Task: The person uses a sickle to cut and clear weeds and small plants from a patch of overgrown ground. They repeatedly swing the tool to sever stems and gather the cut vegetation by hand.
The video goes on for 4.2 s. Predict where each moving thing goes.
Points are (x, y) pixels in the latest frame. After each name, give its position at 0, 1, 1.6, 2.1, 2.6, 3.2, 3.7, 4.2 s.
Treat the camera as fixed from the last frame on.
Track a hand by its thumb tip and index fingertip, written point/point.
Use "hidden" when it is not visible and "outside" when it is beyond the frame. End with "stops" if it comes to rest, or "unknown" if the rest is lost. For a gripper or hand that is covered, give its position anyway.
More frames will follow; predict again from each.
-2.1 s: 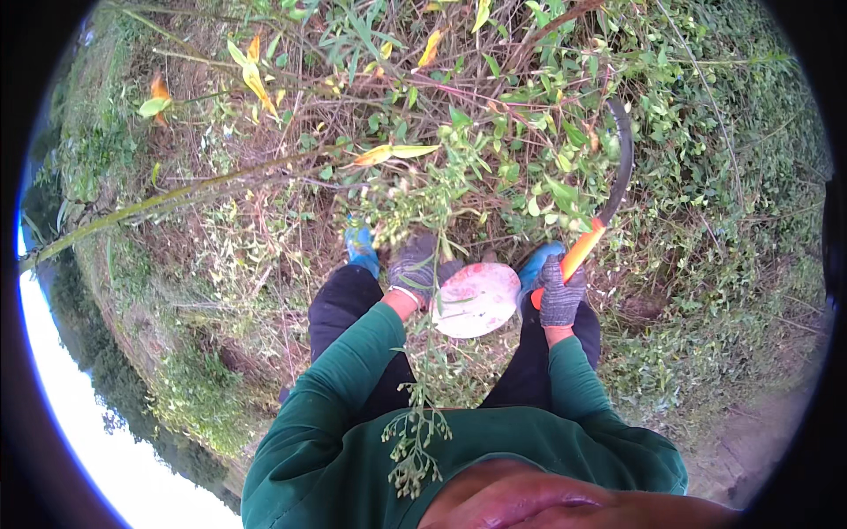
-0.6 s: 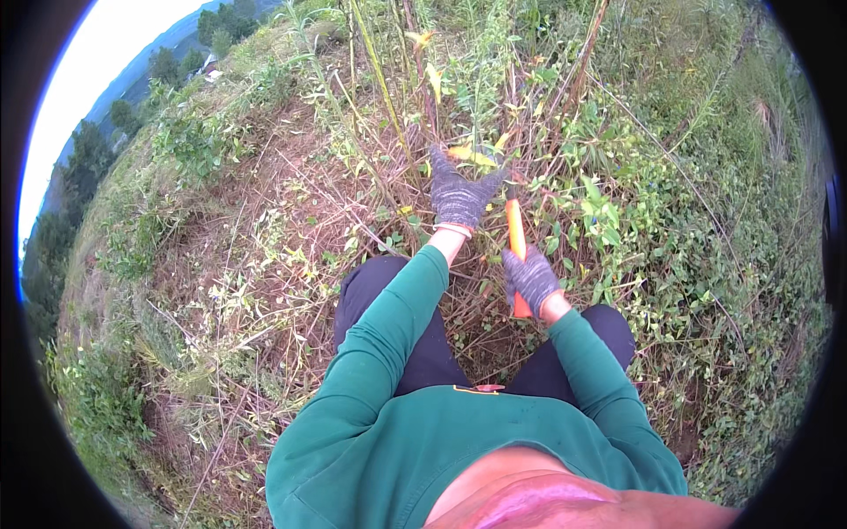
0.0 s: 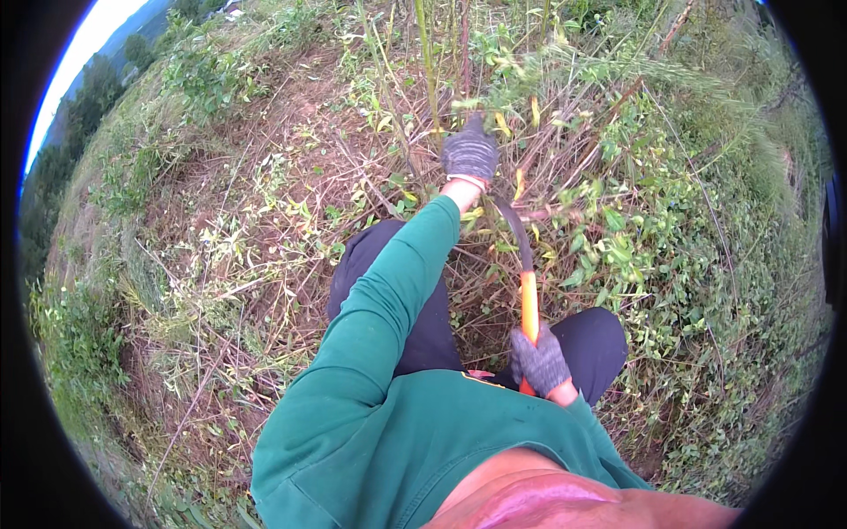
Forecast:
orange-handled sickle: (528, 274) (479, 186) (477, 196) (645, 289) (553, 175) (491, 223) (637, 172) (510, 87)
bunch of tall green weed stalks: (496, 86) (435, 61) (470, 63) (439, 58) (433, 44) (381, 38) (372, 44) (384, 35)
left hand: (506, 150)/(495, 133) (458, 126)/(453, 127) (497, 116)/(488, 112) (457, 120)/(454, 109) (491, 113)/(485, 105) (451, 135)/(439, 103) (444, 126)/(429, 98) (429, 100)/(421, 91)
right hand: (514, 332)/(521, 334) (483, 230)/(483, 240) (480, 244)/(486, 252) (601, 334)/(600, 345) (527, 227)/(528, 234) (489, 285)/(501, 279) (591, 229)/(595, 233) (491, 132)/(492, 144)

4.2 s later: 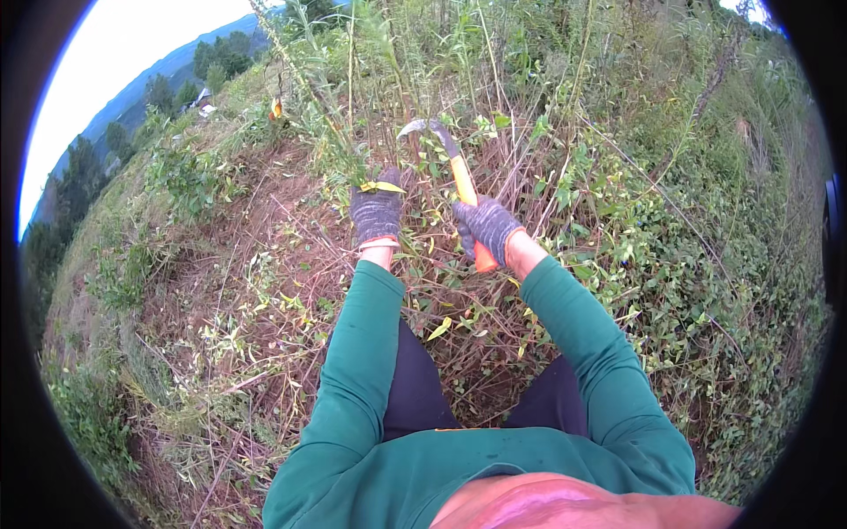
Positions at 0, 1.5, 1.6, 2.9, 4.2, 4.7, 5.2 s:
orange-handled sickle: (457, 160) (396, 185) (397, 191) (565, 290) (454, 288) (627, 269) (509, 263)
bunch of tall green weed stalks: (337, 132) (308, 142) (308, 142) (209, 239) (216, 390) hidden hidden
left hand: (388, 187)/(380, 180) (353, 178)/(341, 178) (352, 176)/(340, 176) (259, 272)/(250, 274) (361, 211)/(360, 202) (438, 232)/(410, 180) (460, 211)/(411, 178)
right hand: (448, 206)/(451, 216) (397, 226)/(404, 236) (399, 235)/(407, 243) (543, 352)/(549, 347) (471, 328)/(473, 332) (593, 305)/(593, 313) (509, 309)/(513, 320)

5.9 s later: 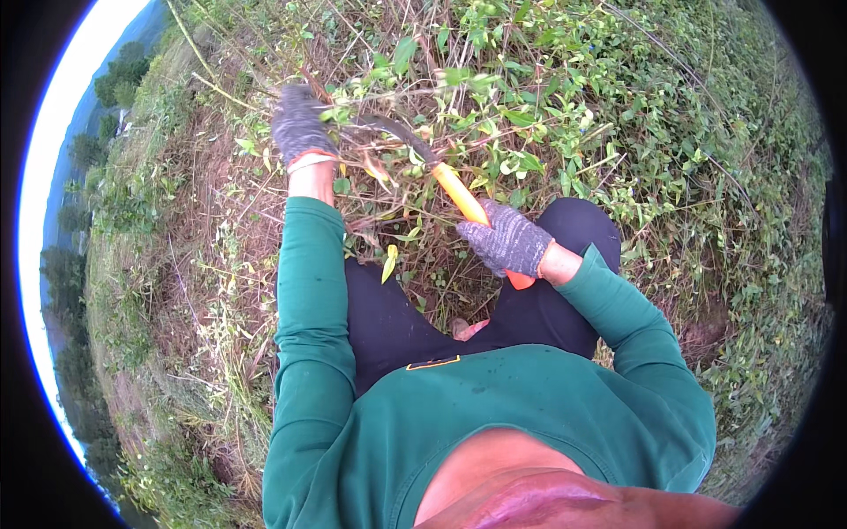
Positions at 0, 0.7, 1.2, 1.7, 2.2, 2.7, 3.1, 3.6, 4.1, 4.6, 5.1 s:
orange-handled sickle: (438, 168) (652, 107) (566, 170) (593, 194) (632, 241) (522, 218) (509, 216) (554, 217) (608, 220) (668, 225) (609, 63)
bunch of leafy vines: hidden (466, 220) (466, 220) (466, 220) (479, 235) (471, 237) (487, 245) (428, 173) (276, 102) (220, 235) hidden
left hand: (285, 95)/(299, 96) (449, 124)/(421, 63) (468, 174)/(480, 136) (484, 251)/(492, 214) (461, 246)/(467, 236) (448, 237)/(465, 213) (470, 247)/(473, 238) (418, 172)/(420, 150) (275, 117)/(261, 109) (213, 248)/(204, 227) (468, 187)/(491, 154)
right hand: (461, 232)/(471, 230) (608, 147)/(608, 138) (578, 198)/(588, 194) (591, 232)/(598, 217) (624, 264)/(635, 257) (594, 258)/(599, 249) (600, 256)/(604, 248) (601, 252)/(604, 245) (609, 262)/(609, 255) (639, 242)/(640, 247) (579, 125)/(572, 129)

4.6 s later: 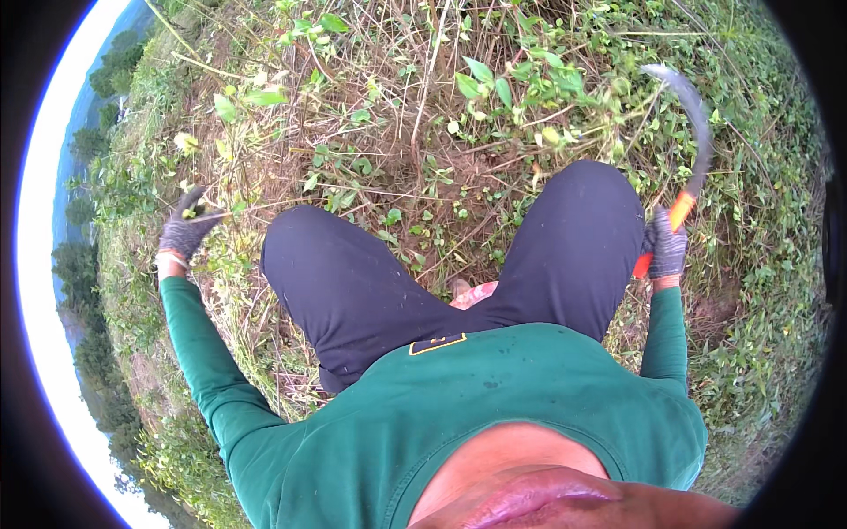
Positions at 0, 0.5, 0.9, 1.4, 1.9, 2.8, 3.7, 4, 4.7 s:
orange-handled sickle: (688, 196) (623, 4) (544, 80) (502, 112) (484, 202) (424, 151) (399, 189) (427, 209) (439, 194)
bundle of dry stems: hidden (459, 134) (374, 128) (389, 122) (383, 147) (364, 176) (343, 172) (351, 170) (345, 161)
left hand: (212, 212)/(203, 192) (473, 139)/(498, 105) (366, 150)/(364, 125) (378, 141)/(379, 130) (366, 132)/(369, 126) (361, 188)/(367, 179) (342, 183)/(343, 176) (349, 171)/(348, 169) (343, 154)/(343, 151)
right hand: (657, 210)/(657, 215) (589, 70)/(582, 75) (532, 112)/(532, 123) (495, 153)/(508, 146) (474, 225)/(484, 239) (429, 185)/(440, 193) (396, 213)/(408, 224) (428, 241)/(439, 248) (443, 223)/(458, 219)

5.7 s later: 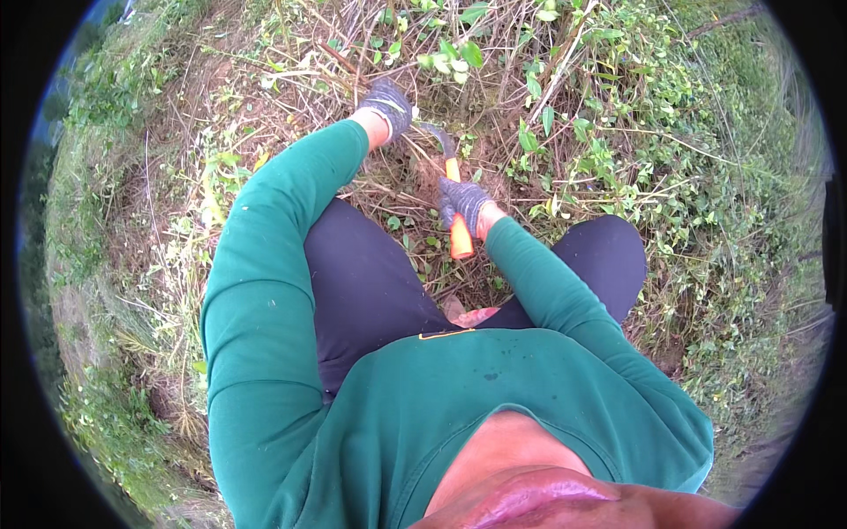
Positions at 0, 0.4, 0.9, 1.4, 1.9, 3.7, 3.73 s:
orange-handled sickle: (451, 160) (493, 165) (470, 175) (396, 167) (401, 169) (396, 169) (406, 163)
bundle of dry stems: (400, 130) (355, 154) (239, 202) stops
small clump of weeds: hidden hidden (331, 152) (331, 152) (315, 169) (114, 295) (133, 256)
left hand: (398, 116)/(393, 115) (347, 159)/(354, 153) (239, 208)/(238, 181) (374, 184)/(376, 130) (350, 196)/(349, 187) (127, 250)/(117, 260) (136, 257)/(121, 264)
right hand: (443, 179)/(448, 194) (475, 205)/(480, 217) (459, 213)/(464, 220) (398, 194)/(409, 199) (407, 201)/(422, 207) stops

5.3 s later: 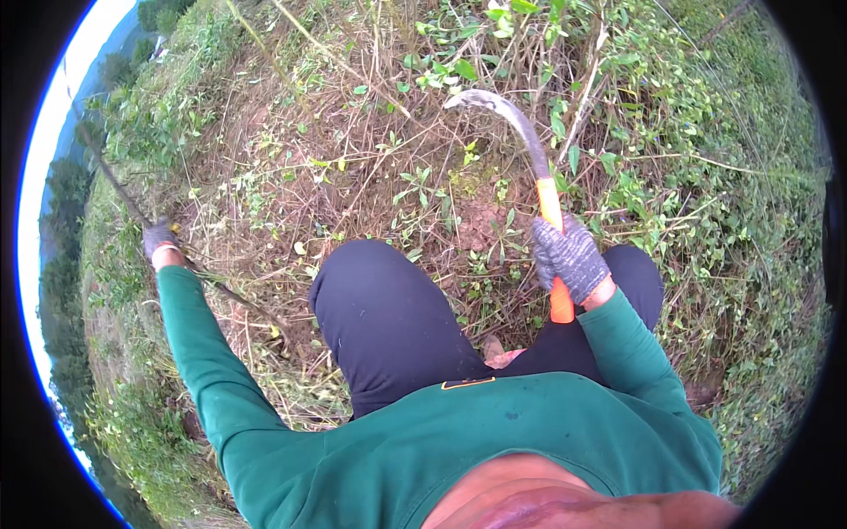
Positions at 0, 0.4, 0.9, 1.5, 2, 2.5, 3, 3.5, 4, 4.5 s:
orange-handled sickle: (545, 181) (596, 195) (595, 228) (553, 213) (559, 218) (558, 235) (553, 227) (598, 214) (257, 333) (604, 342)
long dark stick: (159, 235) (227, 183) (321, 162) (321, 162) (321, 162) (321, 162) (321, 162) (321, 162) hidden hidden
brown woody stalk: (589, 60) (589, 60) (589, 60) (589, 60) (542, 94) (494, 97) (509, 98) (459, 69) (457, 66) (441, 84)
left hand: (168, 220)/(168, 226) (249, 164)/(238, 164) (474, 135)/(458, 116) (591, 162)/(567, 130) (547, 119)/(532, 122) (501, 110)/(485, 111) (514, 116)/(509, 111) (467, 85)/(460, 75) (461, 78)/(457, 86) (428, 116)/(418, 120)
right hand: (533, 224)/(538, 232) (568, 233)/(568, 245) (569, 243)/(564, 256) (531, 229)/(531, 242) (542, 235)/(539, 252) (547, 246)/(546, 266) (543, 244)/(544, 259) (586, 262)/(595, 260) (522, 303)/(517, 261) (494, 324)/(488, 290)

